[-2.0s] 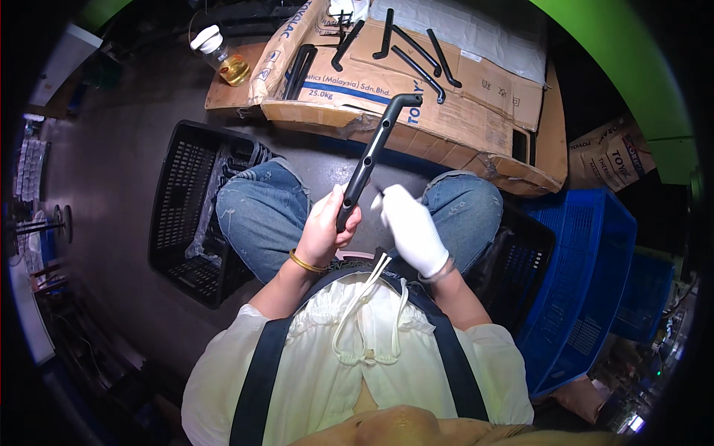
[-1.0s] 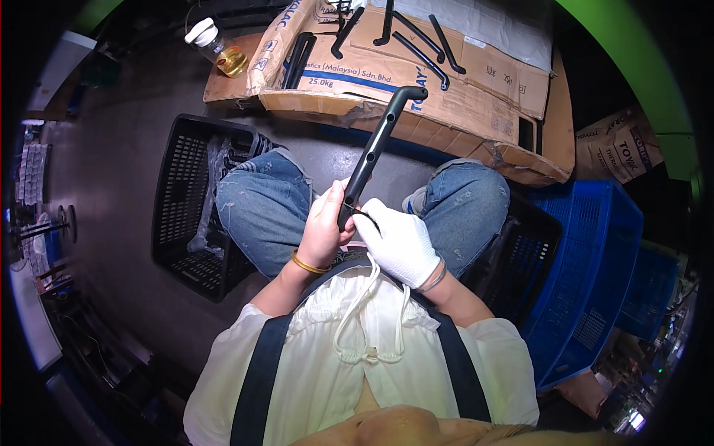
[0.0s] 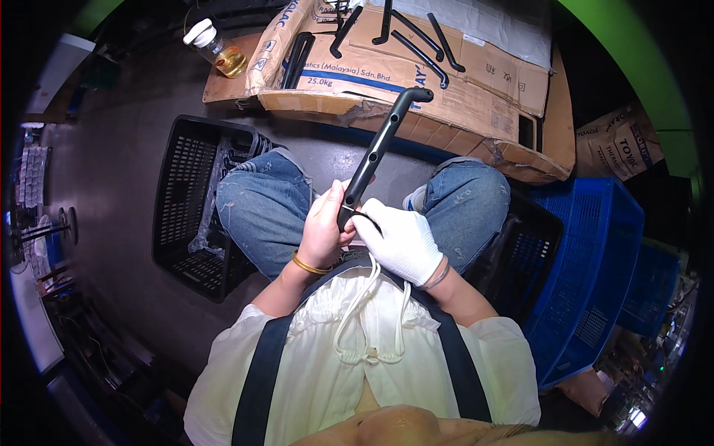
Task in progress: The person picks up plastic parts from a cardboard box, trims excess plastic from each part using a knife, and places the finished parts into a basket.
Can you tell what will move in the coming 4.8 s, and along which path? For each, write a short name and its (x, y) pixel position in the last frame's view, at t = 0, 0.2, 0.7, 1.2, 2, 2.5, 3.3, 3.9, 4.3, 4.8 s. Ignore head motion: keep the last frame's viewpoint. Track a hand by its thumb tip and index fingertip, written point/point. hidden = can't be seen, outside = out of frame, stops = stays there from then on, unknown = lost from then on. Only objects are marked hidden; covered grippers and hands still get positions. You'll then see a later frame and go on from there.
black bent plastic handle: (375, 151) (376, 152) (376, 152) (376, 154) (356, 144) (349, 137) (365, 146) (380, 155) (386, 160) (387, 157)
small black trimming knife: (364, 216) (363, 219) (363, 217) (363, 219) (362, 220) (362, 212) (357, 211) (353, 210) stops
left hand: (336, 180)/(369, 180) (335, 182)/(369, 182) (334, 181)/(364, 179) (338, 184)/(363, 179) (331, 186)/(351, 174) (328, 184)/(349, 168) (335, 189)/(355, 173) (336, 188)/(359, 184) stops
right hand: (359, 221)/(363, 216) (358, 223)/(361, 218) (358, 222)/(363, 219) (358, 224)/(364, 222) (355, 223)/(362, 223) (354, 220)/(358, 215) (383, 184)/(378, 183) (360, 225)/(363, 214) (360, 241)/(363, 223) (360, 243)/(358, 218)

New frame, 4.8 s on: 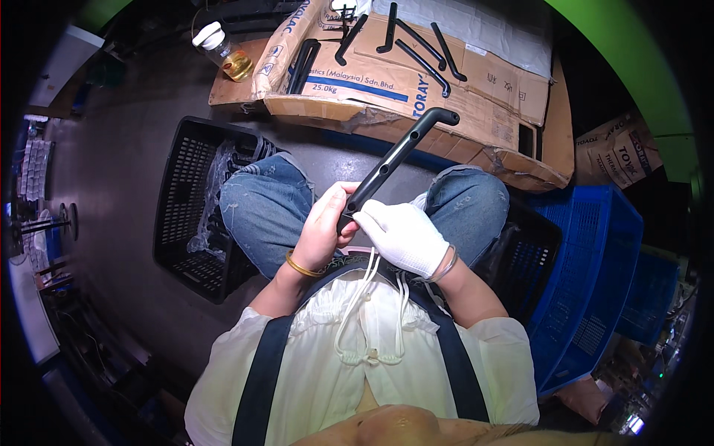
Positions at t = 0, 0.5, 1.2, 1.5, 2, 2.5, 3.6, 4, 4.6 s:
black bent plastic handle: (390, 163) (390, 165) (382, 148) (395, 155) (363, 145) (364, 144) (354, 148) (382, 221) (331, 216)
small black trimming knife: (354, 216) (354, 217) (380, 194) (407, 170) (390, 190) (371, 210) (365, 205) (376, 195) (392, 181)
left hand: (343, 191)/(365, 191) (343, 191)/(364, 191) (341, 186)/(364, 180) (377, 209)/(372, 188) (356, 199)/(361, 172) (358, 206)/(354, 168) (352, 202)/(349, 173) (344, 233)/(358, 246) (332, 184)/(345, 168)
right hand: (362, 246)/(361, 221) (363, 241)/(362, 222) (351, 208)/(372, 194) (385, 160)/(388, 162) (385, 199)/(380, 192) (369, 226)/(371, 219) (362, 226)/(369, 206) (424, 154)/(411, 159) (388, 189)/(377, 186)

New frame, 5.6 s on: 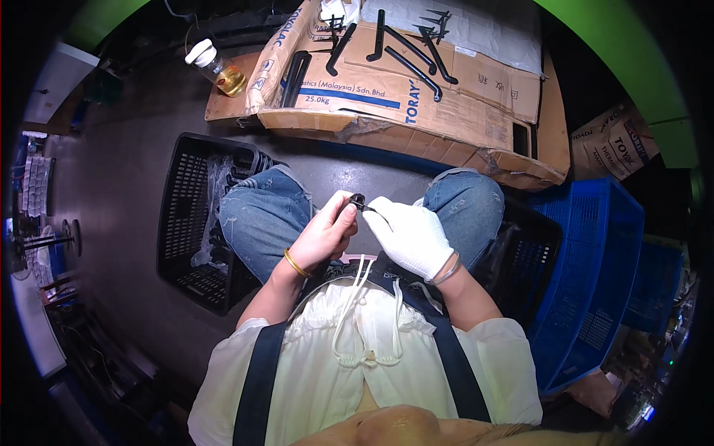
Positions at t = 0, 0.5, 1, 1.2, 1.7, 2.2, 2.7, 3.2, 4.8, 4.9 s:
black bent plastic handle: (345, 223) (332, 218) (326, 209) (325, 210) (324, 218) (312, 216) (323, 229) (495, 201) hidden hidden
small black trimming knife: (370, 210) (394, 184) (343, 213) (341, 214) (341, 219) (337, 198) hidden hidden (439, 129) (411, 135)
left hand: (354, 206)/(358, 211) (339, 202)/(347, 206) (328, 210)/(332, 208) (327, 214)/(328, 210) (330, 219)/(324, 218) (287, 208)/(326, 206) (277, 166)/(292, 190) (345, 179)/(372, 203) (365, 123)/(372, 127) (302, 89)/(290, 83)
right hand: (374, 217)/(376, 214) (398, 196)/(396, 196) (345, 231)/(343, 222) (342, 233)/(342, 224) (343, 244)/(346, 232) (320, 211)/(322, 204) (351, 270)/(360, 263) (466, 230)/(461, 242) (433, 134)/(429, 126) (412, 137)/(411, 133)

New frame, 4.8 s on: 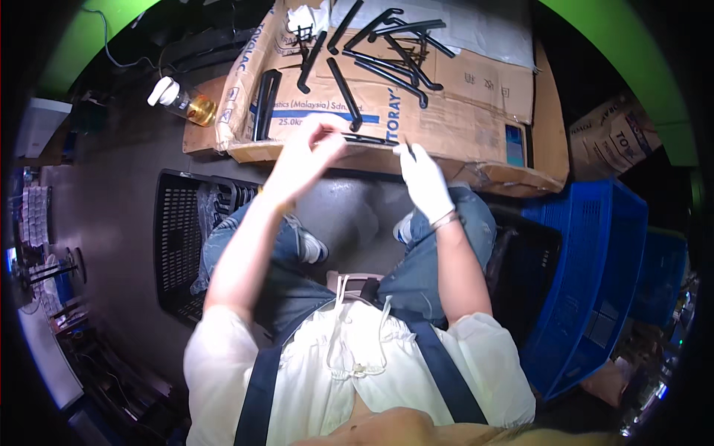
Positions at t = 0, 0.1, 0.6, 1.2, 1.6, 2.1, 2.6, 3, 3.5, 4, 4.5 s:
black bent plastic handle: (271, 105) (271, 105) (277, 113) (344, 208) (306, 200) (338, 226) (350, 200) (335, 222) (307, 217) stops
small black trimming knife: (409, 148) (380, 158) (382, 156) (403, 152) (395, 209) (388, 216) (369, 228) (364, 231) (347, 248) (329, 266) (331, 262)
left hand: (314, 174)/(327, 170) (262, 117)/(249, 112) (281, 129)/(270, 133) (333, 212)/(342, 225) (333, 231)/(333, 194) (308, 246)/(330, 238) (321, 254)/(330, 233) (320, 259)/(344, 261) (308, 251)/(324, 237) (313, 259)/(319, 237) (317, 259)/(319, 236)
right hand: (403, 155)/(398, 146) (380, 161)/(379, 156) (379, 159)/(380, 154) (386, 156)/(382, 153) (374, 206)/(369, 208) (367, 216)/(372, 190) (339, 240)/(337, 232) (341, 239)/(341, 229) (343, 253)/(339, 251) (328, 275)/(329, 270) (333, 270)/(336, 267)

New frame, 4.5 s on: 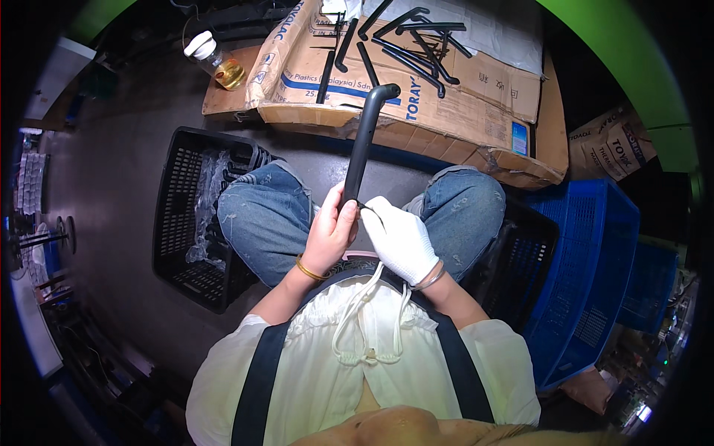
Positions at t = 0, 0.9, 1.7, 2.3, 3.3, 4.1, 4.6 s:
black bent plastic handle: (359, 155) (377, 173) (377, 171) (379, 177) (382, 180) (351, 162) (353, 164)
small black trimming knife: (367, 209) (389, 189) (352, 224) stops
left hand: (354, 204)/(357, 184) (352, 198)/(375, 216) (336, 192)/(371, 199) (339, 195)/(371, 206) (340, 197)/(369, 209) (322, 189)/(357, 188) (325, 190)/(358, 190)
right hand: (369, 215)/(371, 215) (367, 188)/(376, 184) (359, 238)/(358, 227) (357, 251)/(358, 233) (360, 234)/(360, 231) (347, 234)/(353, 229) (347, 235)/(350, 227)

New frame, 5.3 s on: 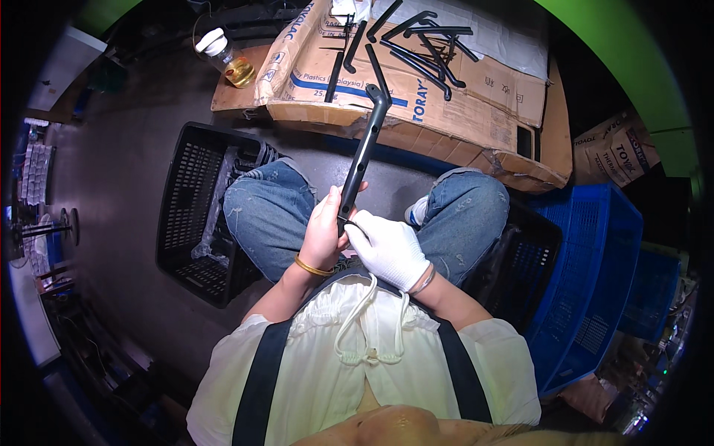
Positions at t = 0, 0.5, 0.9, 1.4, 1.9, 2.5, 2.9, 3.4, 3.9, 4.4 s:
small black trimming knife: (354, 224) (392, 186) (367, 212) (349, 227) (351, 229) (347, 229) (347, 224) (345, 226) (348, 223) (365, 210)
left hand: (334, 187)/(366, 188) (355, 201)/(372, 188) (337, 212)/(356, 183) (325, 194)/(351, 179) (330, 196)/(353, 181) (331, 198)/(351, 184) (330, 199)/(350, 185) (326, 195)/(347, 182) stops
right hand: (352, 231)/(353, 223) (384, 192)/(387, 190) (369, 224)/(370, 218) (349, 237)/(353, 229) (350, 237)/(352, 227) (346, 237)/(352, 231) (347, 235)/(351, 230) (346, 236)/(349, 232) (346, 234)/(346, 228) (360, 235)/(361, 213)

